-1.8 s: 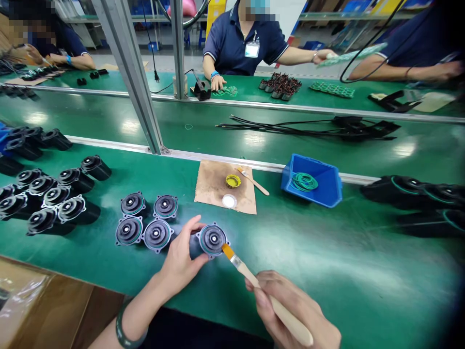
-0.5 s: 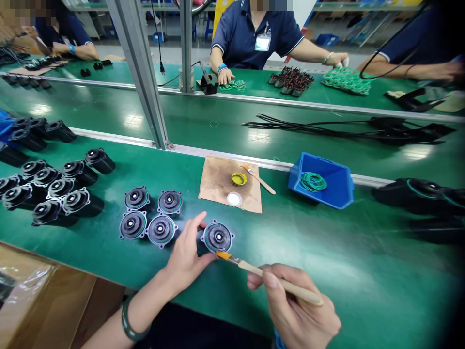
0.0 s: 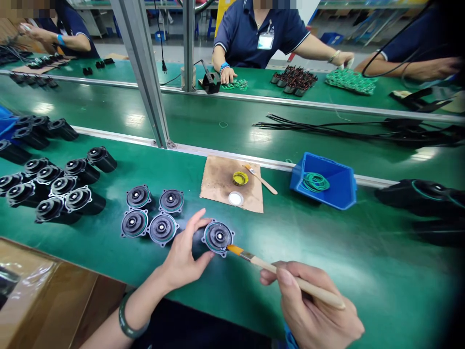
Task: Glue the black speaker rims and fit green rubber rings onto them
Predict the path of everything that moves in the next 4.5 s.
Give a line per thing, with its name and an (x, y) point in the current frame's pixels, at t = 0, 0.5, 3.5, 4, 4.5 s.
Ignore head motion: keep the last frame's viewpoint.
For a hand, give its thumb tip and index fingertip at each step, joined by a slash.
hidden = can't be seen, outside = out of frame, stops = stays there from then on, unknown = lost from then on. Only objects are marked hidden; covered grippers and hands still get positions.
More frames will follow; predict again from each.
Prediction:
large wooden brush with orange bristles: (283, 275) (263, 286) hidden hidden (294, 281)
black round speaker housing: (218, 237) (218, 239) (276, 243) (296, 245) (296, 245)
black round speaker housing: (163, 228) (163, 228) (163, 228) (163, 228) (202, 246)
left hand: (209, 251)/(205, 211) (218, 252)/(205, 212) (277, 262)/(263, 204) (171, 249)/(154, 217) (198, 261)/(186, 220)
right hand: (279, 268)/(275, 275) (255, 277)/(254, 282) unknown

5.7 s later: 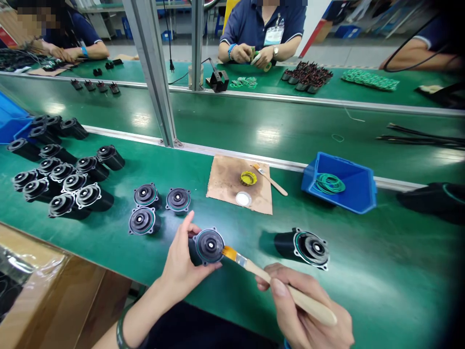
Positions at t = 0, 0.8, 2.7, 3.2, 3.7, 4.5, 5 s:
large wooden brush with orange bristles: (276, 283) (260, 244) (176, 241) (235, 279) (211, 283) (229, 288) (244, 286)
black round speaker housing: (209, 245) (206, 245) (214, 254) (213, 246) stops
left hand: (215, 261)/(192, 212) (206, 261)/(194, 206) (207, 262)/(207, 223) (217, 263)/(188, 212) (215, 262)/(189, 212) (215, 262)/(190, 211) (213, 263)/(195, 208)
right hand: (276, 279)/(270, 285) (260, 234)/(261, 251) (176, 243)/(189, 253) (245, 291)/(239, 298) (224, 299)/(212, 308) (247, 309)/(233, 312) (263, 299)/(258, 325)

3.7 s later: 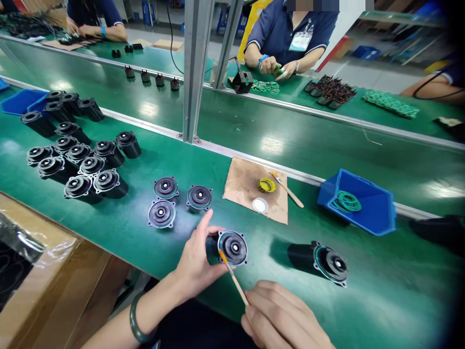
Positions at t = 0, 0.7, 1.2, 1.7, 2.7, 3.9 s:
large wooden brush with orange bristles: (238, 287) (261, 294) (279, 295) (292, 299) (316, 308) (289, 172)
black round speaker housing: (231, 248) (230, 247) (230, 247) (240, 244) stops
left hand: (232, 264)/(211, 211) (232, 264)/(212, 210) (229, 264)/(217, 207) (234, 261)/(237, 211) (247, 264)/(239, 214) (243, 264)/(235, 214)
right hand: (254, 306)/(241, 313) (284, 320)/(266, 320) (306, 312)/(295, 337) unknown

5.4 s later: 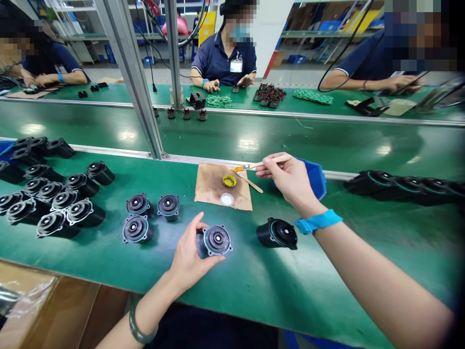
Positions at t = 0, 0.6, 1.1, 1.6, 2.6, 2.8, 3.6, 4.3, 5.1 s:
large wooden brush with orange bristles: (260, 165) (258, 167) (265, 156) (279, 143) (263, 158) (262, 160) (290, 146) (280, 154) (303, 141)
small wooden brush: (250, 182) (250, 182) (250, 182) (239, 174) (230, 162) (229, 159) (229, 163) (224, 169) (242, 165)
left hand: (219, 257)/(201, 215) (207, 255)/(198, 214) unknown
right hand: (262, 157)/(265, 162) (254, 163)/(259, 168) (267, 148)/(267, 154) (283, 135)/(279, 144) (265, 151)/(265, 159) (263, 151)/(263, 160) (298, 137)/(291, 147) (287, 147)/(281, 153) (315, 133)/(308, 141)

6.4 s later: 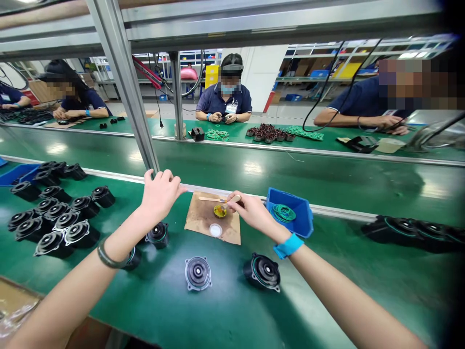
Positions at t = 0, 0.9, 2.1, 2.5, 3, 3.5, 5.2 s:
large wooden brush with orange bristles: (231, 202) (234, 202) (237, 290) (249, 275) (353, 309) (339, 310) (242, 282)
black round speaker housing: (198, 272) (198, 272) (197, 273) (196, 273) (223, 270) (241, 258) (245, 262)
black round speaker housing: (158, 234) (158, 234) (158, 234) (158, 234) (158, 234) (158, 234) (183, 268)
left hand: (180, 186)/(176, 187) (183, 301)/(183, 260) (196, 291)/(190, 252) (195, 292)/(190, 250) (215, 285)/(218, 247) (234, 276)/(235, 234) (180, 288)/(177, 237)
right hand: (228, 202)/(232, 210) (233, 197)/(238, 200) (241, 287)/(240, 298) (251, 271)/(252, 281) (370, 309)/(364, 313) (354, 311)/(345, 311) (244, 279)/(241, 283)

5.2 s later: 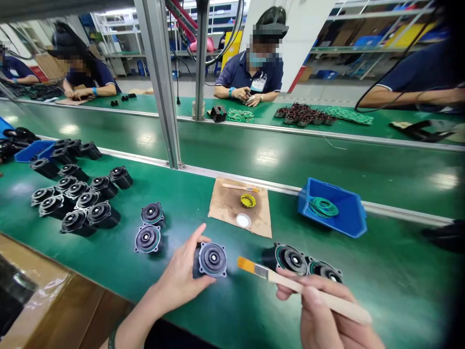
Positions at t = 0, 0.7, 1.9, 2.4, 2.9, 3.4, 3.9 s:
large wooden brush with orange bristles: (302, 289) (275, 286) (268, 302) (265, 278) (258, 256) (242, 232) (219, 223)
black round speaker housing: (211, 259) (213, 261) (213, 261) (213, 264) (215, 265) stops
left hand: (208, 279)/(205, 226) (211, 279)/(202, 228) (214, 277)/(202, 229) (212, 280)/(202, 228) (213, 281)/(204, 238) (215, 282)/(205, 239) (216, 285)/(205, 240)
right hand: (307, 288)/(298, 290) (276, 284)/(269, 290) (267, 296)/(259, 314) (262, 272)/(262, 288) (255, 250)/(258, 267) (240, 231)/(241, 242) (217, 226)/(222, 235)

